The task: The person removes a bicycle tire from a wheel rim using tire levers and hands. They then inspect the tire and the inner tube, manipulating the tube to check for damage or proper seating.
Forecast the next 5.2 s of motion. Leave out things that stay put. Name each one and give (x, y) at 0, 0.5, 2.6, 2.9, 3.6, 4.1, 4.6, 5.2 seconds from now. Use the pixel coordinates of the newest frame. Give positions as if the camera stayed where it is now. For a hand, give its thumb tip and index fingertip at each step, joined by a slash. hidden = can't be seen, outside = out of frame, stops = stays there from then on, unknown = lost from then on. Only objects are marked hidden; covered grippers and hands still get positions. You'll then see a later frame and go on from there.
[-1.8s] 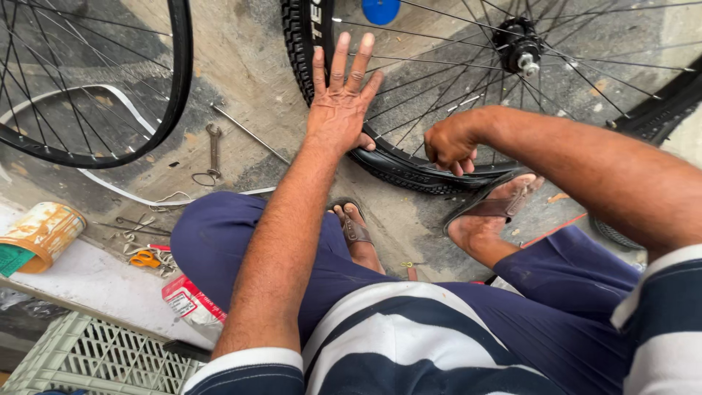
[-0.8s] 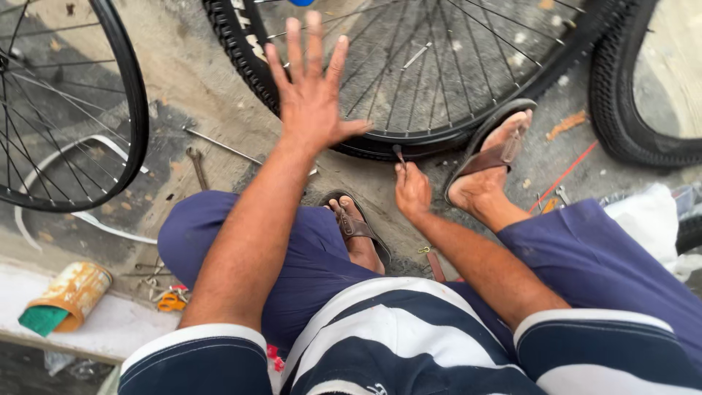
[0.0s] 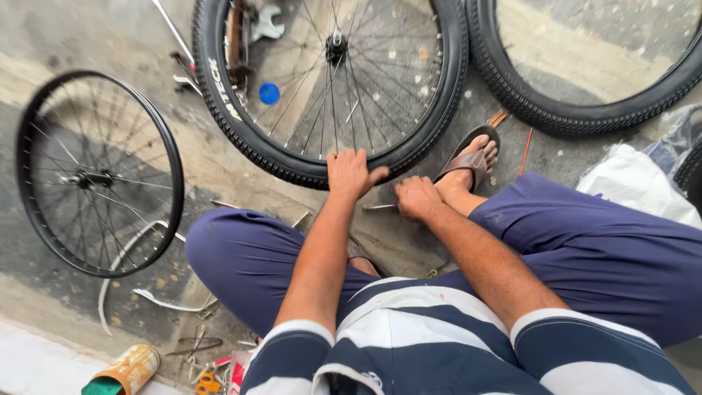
spoked bicycle wheel with mounted tire: (333, 53) (342, 76) outside hidden hidden hidden hidden hidden
metal tire lever: (382, 207) (391, 242) (391, 242) (391, 242) (395, 216) (396, 228) (373, 218) (351, 215)
black knobby bicycle tire: (592, 33) (592, 33) (592, 33) (592, 33) (592, 33) (592, 33) (592, 33) (578, 30)
left hand: (387, 170)/(363, 161) (358, 177)/(364, 155) outside (406, 177)/(395, 158) (399, 245)/(393, 219) (414, 244)/(406, 223) (428, 226)/(419, 212) (199, 276)/(192, 275)
right hand: (397, 202)/(402, 194) (404, 169)/(394, 150) (423, 246)/(430, 199) (441, 241)/(452, 194) (556, 267)/(571, 260) (503, 209)/(513, 196) (490, 188)/(498, 174) (507, 146)/(522, 121)

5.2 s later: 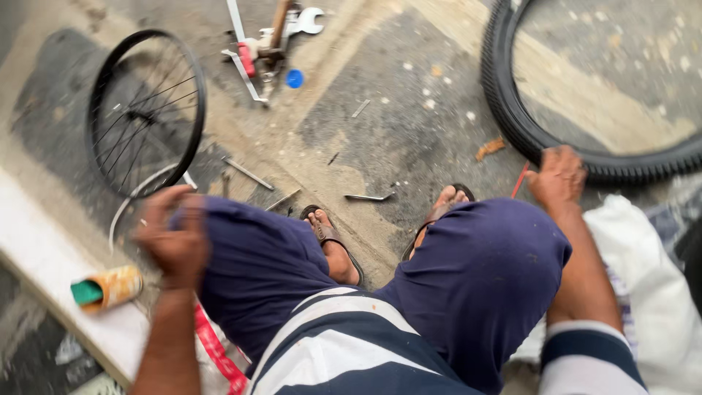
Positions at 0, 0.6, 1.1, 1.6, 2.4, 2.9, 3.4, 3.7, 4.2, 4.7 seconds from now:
black knobby bicycle tire: (603, 71) (534, 114) (478, 194) (255, 242) (190, 355) (206, 343) (175, 370) (293, 282) (301, 233) (326, 196)
left hand: (192, 198)/(188, 196) (216, 306)/(210, 299) (202, 262)/(205, 255) (237, 321)/(221, 267) (207, 296)/(250, 247) (240, 291)/(264, 262) (228, 338)/(252, 281) (360, 349)/(347, 298) (358, 247)/(368, 229) (290, 129)/(291, 133)
right hand: (521, 179)/(542, 158) (504, 182)/(560, 154) (480, 214)/(533, 180) (303, 204)/(300, 184) (253, 330)/(249, 282) (253, 323)/(249, 296) (246, 329)/(248, 273) (295, 281)/(334, 185) (374, 297)/(366, 220) (392, 331)/(384, 253)

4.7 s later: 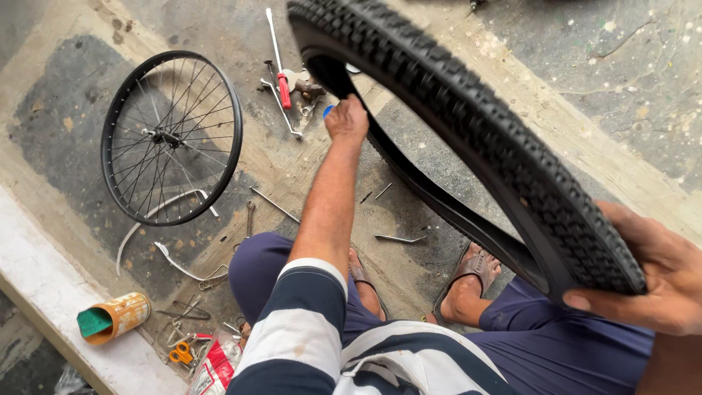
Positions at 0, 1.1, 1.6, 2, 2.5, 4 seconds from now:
black knobby bicycle tire: (461, 159) (473, 148) (490, 170) (487, 181) (595, 303) (606, 252)
black spoked wheel rim: (171, 138) (171, 138) (176, 145) (183, 156) (121, 124) (400, 118)
left hand: (357, 105)/(355, 110) (327, 135)/(325, 135) (247, 199)/(221, 183) (246, 204)/(228, 201) (72, 156)/(66, 177) (398, 164)/(383, 110)
right hand: (571, 293)/(567, 212) (548, 242)/(544, 169) (499, 233)/(521, 161) (496, 233)/(512, 161) outside (648, 262)/(620, 221)

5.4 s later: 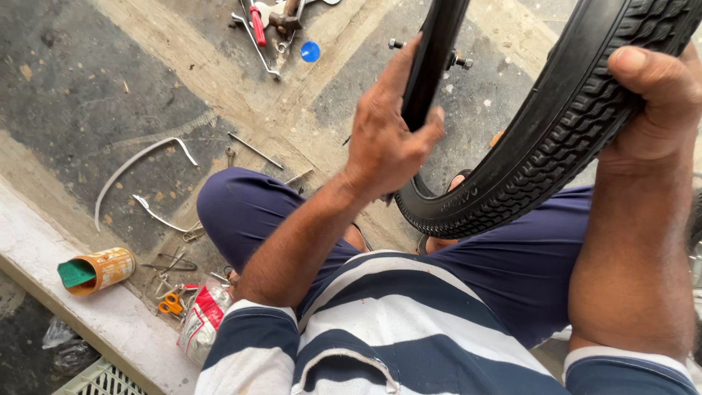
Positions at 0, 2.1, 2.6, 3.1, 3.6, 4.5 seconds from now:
black knobby bicycle tire: (537, 126) (520, 104) (551, 46) (528, 48) (525, 40) (528, 40)
black spoked wheel rim: (431, 60) hidden (488, 37) (470, 45) (473, 46) (488, 51)
right hand: (625, 62)/(606, 36) (635, 53)/(605, 46) (619, 49)/(576, 25) outside outside outside

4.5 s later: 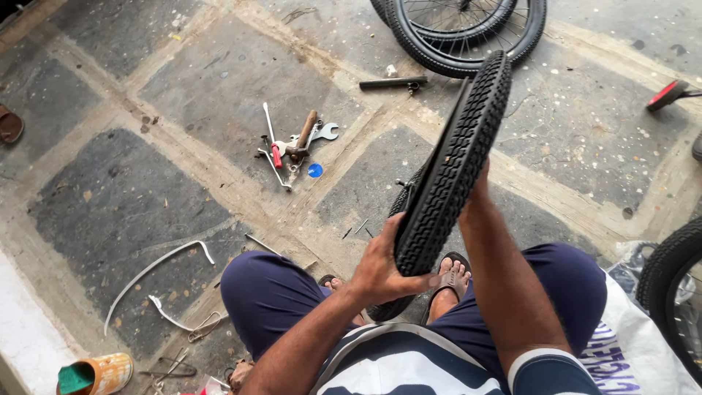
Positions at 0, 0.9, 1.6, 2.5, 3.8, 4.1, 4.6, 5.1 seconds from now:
black knobby bicycle tire: (450, 176) (463, 162) (434, 154) (426, 167) (416, 193) (420, 190) (422, 163) (414, 175)
black spoked wheel rim: (428, 181) (442, 190) (426, 187) (414, 208) (433, 201) (435, 206) (422, 182) (410, 191)
left hand: (435, 284)/(413, 213) (371, 287)/(360, 219) (384, 251)/(370, 190) (388, 234)/(383, 196) (383, 255)/(380, 215) (378, 271)/(377, 242) (398, 196)/(371, 147) (397, 177)/(373, 166)
right hand: (477, 134)/(460, 134) (439, 161)/(435, 150) (430, 153)/(451, 126) (446, 148)/(435, 141) (466, 144)/(471, 130) (472, 144)/(476, 123) (391, 181)/(413, 159) (384, 194)/(387, 173)

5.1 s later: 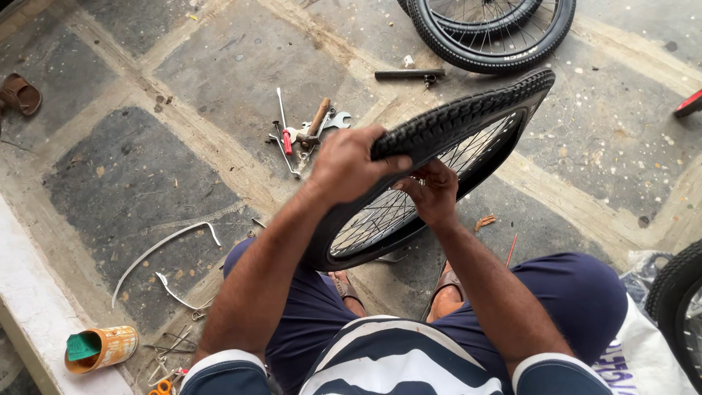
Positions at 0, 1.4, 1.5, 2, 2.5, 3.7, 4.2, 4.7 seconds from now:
metal tire lever: (391, 260) (391, 260) (391, 260) (391, 260) (391, 260) (372, 185) (356, 183) (360, 184)
black knobby bicycle tire: (428, 165) (432, 142) (445, 130) (443, 151) (443, 164) (448, 128) (446, 131) (458, 143)
black spoked wheel rim: (422, 181) (432, 173) (433, 162) (426, 172) (441, 167) (430, 159) (427, 164) (438, 170)
left hand: (408, 165)/(386, 153) (382, 175)/(361, 133) (395, 170)/(369, 104) (390, 149)/(386, 106) (389, 151)/(384, 125) (370, 150)/(376, 97) (367, 148)/(377, 99) (398, 163)/(407, 107)
right hand: (396, 183)/(402, 161) (432, 162)/(436, 173) (430, 160)/(441, 169) (418, 178)/(436, 182) (436, 214)/(450, 215) (373, 195)/(367, 189) (362, 185)/(355, 186) (319, 213)/(318, 225)

